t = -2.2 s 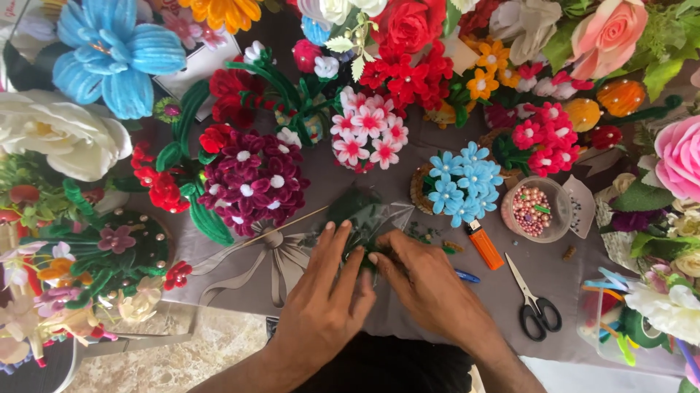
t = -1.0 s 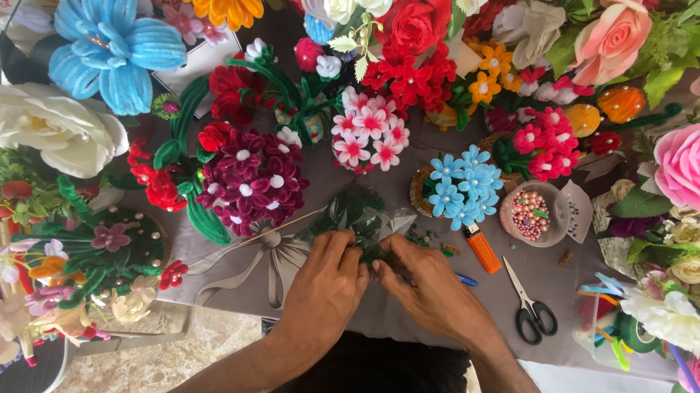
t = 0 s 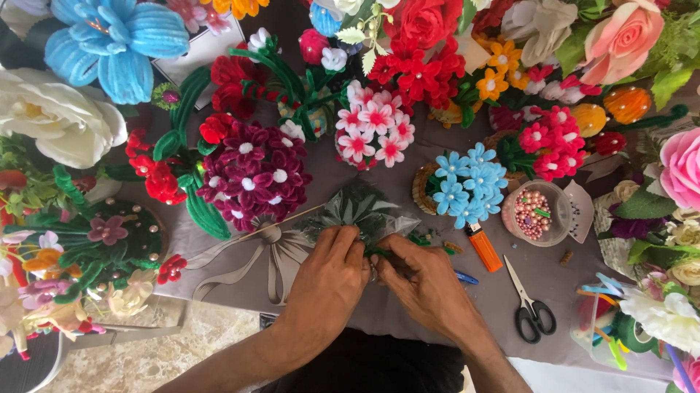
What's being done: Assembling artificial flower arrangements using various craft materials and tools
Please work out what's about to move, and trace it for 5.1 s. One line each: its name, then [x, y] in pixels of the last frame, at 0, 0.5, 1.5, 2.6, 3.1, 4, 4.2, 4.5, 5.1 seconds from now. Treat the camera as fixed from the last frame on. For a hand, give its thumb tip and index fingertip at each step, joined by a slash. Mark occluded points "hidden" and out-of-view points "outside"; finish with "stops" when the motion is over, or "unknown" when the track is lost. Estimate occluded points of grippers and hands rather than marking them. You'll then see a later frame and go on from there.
black-handled scissors: [526, 303] [526, 303] [528, 303] [414, 316] [460, 318] [516, 294] stops
small tuft of green moss: hidden hidden hidden hidden hidden [438, 244] [436, 245] [434, 235] [434, 223]
left hand: [361, 258]/[359, 258] [360, 260]/[359, 263] [366, 259]/[362, 251] [372, 254]/[364, 259] [373, 261]/[367, 262] [415, 250]/[422, 243] [420, 252]/[421, 242] [414, 242]/[424, 228] [426, 209]/[424, 217]
right hand: [378, 259]/[379, 270] [378, 261]/[396, 276] [525, 325]/[544, 303] [416, 342]/[426, 336] [458, 343]/[474, 332] [470, 307]/[480, 291] [429, 264]/[439, 255] [435, 244]/[437, 243] [443, 232]/[446, 235]

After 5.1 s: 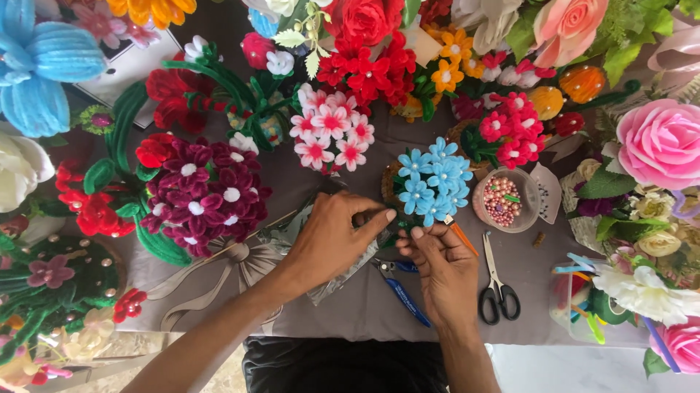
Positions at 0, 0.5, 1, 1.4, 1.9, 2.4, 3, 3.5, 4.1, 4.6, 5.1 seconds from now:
left hand: [394, 212]/[394, 219] [391, 198]/[394, 192] [394, 193]/[397, 188] [394, 198]/[396, 188] [409, 212]/[401, 186] [406, 198]/[401, 188] [405, 198]/[397, 188] [406, 199]/[399, 191] [409, 197]/[398, 190] [403, 198]/[400, 188] [394, 187]/[397, 184]
right hand: [416, 231]/[419, 234] [413, 216]/[416, 217] [424, 214]/[427, 215] [423, 217]/[425, 224] [423, 212]/[424, 222] [420, 216]/[420, 226] [424, 216]/[426, 225] [411, 220]/[420, 225] [410, 220]/[422, 230] [406, 223]/[418, 226] [403, 224]/[413, 223]

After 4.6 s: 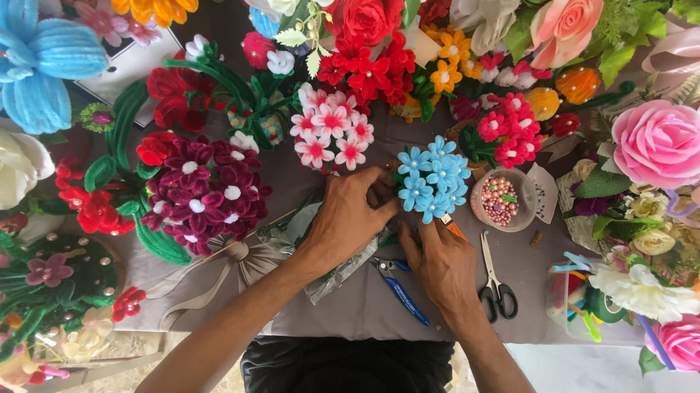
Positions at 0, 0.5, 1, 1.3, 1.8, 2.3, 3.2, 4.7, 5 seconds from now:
small basket of light blue flowers: [431, 180] [429, 180] [428, 180] [427, 178] [426, 179] [427, 180] [429, 181] [485, 157] [492, 159]
left hand: [402, 197]/[398, 187] [392, 187]/[395, 184] [393, 190]/[392, 191] [393, 188]/[398, 172] [395, 192]/[402, 168] [395, 190]/[400, 166] [396, 192]/[398, 173] [442, 168]/[452, 160] [445, 178]/[451, 158]
right hand: [404, 223]/[416, 225] [401, 224]/[411, 222] [398, 221]/[409, 222] [399, 225]/[408, 221] [401, 228]/[412, 230] [420, 226]/[429, 232] [404, 224]/[444, 199] [471, 225]/[523, 171] [460, 229]/[485, 199]

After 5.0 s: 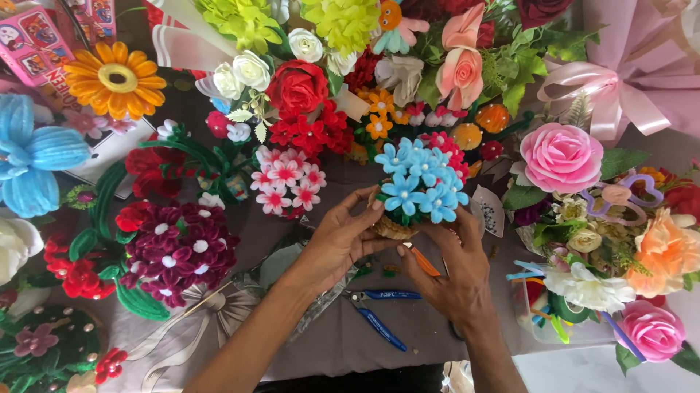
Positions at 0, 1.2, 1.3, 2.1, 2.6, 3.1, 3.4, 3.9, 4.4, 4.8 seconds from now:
small basket of light blue flowers: [417, 188] [415, 185] [416, 183] [417, 186] [416, 182] [417, 183] [414, 183] [411, 181] [409, 182] [404, 181]
left hand: [380, 208]/[388, 191] [380, 207]/[385, 194] [380, 209]/[384, 193] [392, 216]/[394, 179] [378, 198]/[386, 178] [380, 202]/[379, 176] [381, 203]/[379, 179] [379, 208]/[378, 170] [380, 212]/[374, 177] [378, 215]/[368, 182]
right hand: [403, 250]/[417, 221] [412, 250]/[434, 217] [410, 254]/[427, 219] [401, 252]/[418, 218] [409, 233]/[421, 208] [408, 234]/[416, 210] [402, 231]/[412, 210] [395, 243]/[405, 214] [384, 241]/[394, 212] [384, 249]/[393, 214]

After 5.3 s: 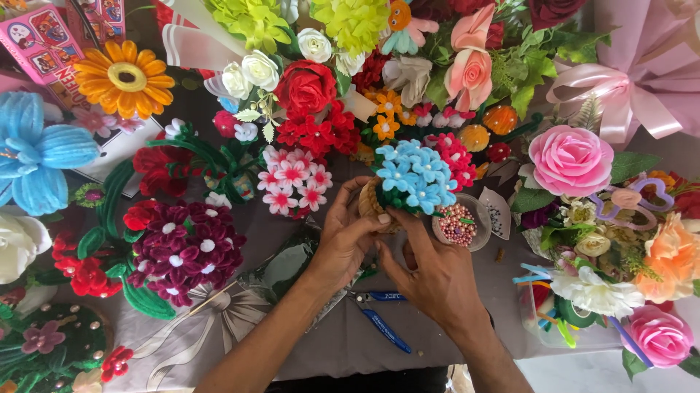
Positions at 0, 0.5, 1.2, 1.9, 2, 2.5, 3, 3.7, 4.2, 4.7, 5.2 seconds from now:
small basket of light blue flowers: [410, 183] [417, 188] [401, 178] [403, 192] [403, 194] [387, 207] [375, 191] stops
left hand: [385, 217]/[373, 183] [389, 222]/[374, 185] [376, 213]/[373, 180] [374, 227]/[373, 189] [375, 230]/[372, 192] [333, 314]/[319, 280] [321, 321]/[320, 309] [315, 316]/[315, 314] [298, 309]/[302, 300] [296, 299]/[301, 292] [302, 293]/[305, 283]
right hand: [382, 245]/[390, 211] [378, 251]/[387, 209] [407, 239]/[438, 198] [383, 241]/[412, 195] [381, 243]/[410, 197] [368, 235]/[382, 216] [358, 229]/[387, 205] [376, 267]/[370, 259] [372, 260]/[368, 254] [359, 260]/[362, 261] [365, 282]/[361, 272]

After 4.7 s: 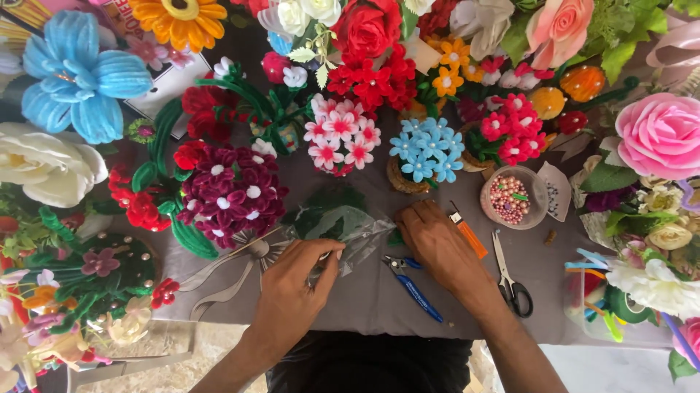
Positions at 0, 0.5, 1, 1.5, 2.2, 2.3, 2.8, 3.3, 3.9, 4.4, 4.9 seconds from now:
clear plastic bag of green moss: [334, 224] [341, 228] [341, 227] [343, 226] [341, 253] [343, 253] [432, 302] outside outside outside outside
left hand: [335, 255]/[341, 249] [343, 249]/[347, 240] [352, 253]/[353, 233] [341, 249]/[337, 226] [362, 300]/[344, 239] [351, 279]/[339, 245] [409, 301]/[422, 262] [511, 345]/[517, 307] [433, 322]/[436, 304] [431, 325]/[433, 307] [426, 320]/[431, 300]
right hand: [399, 225]/[401, 226] [411, 246]/[406, 235] [366, 239]/[364, 235] [381, 252]/[373, 238] [366, 265]/[370, 247] [365, 265]/[371, 250] [492, 329]/[497, 263] outside outside outside outside

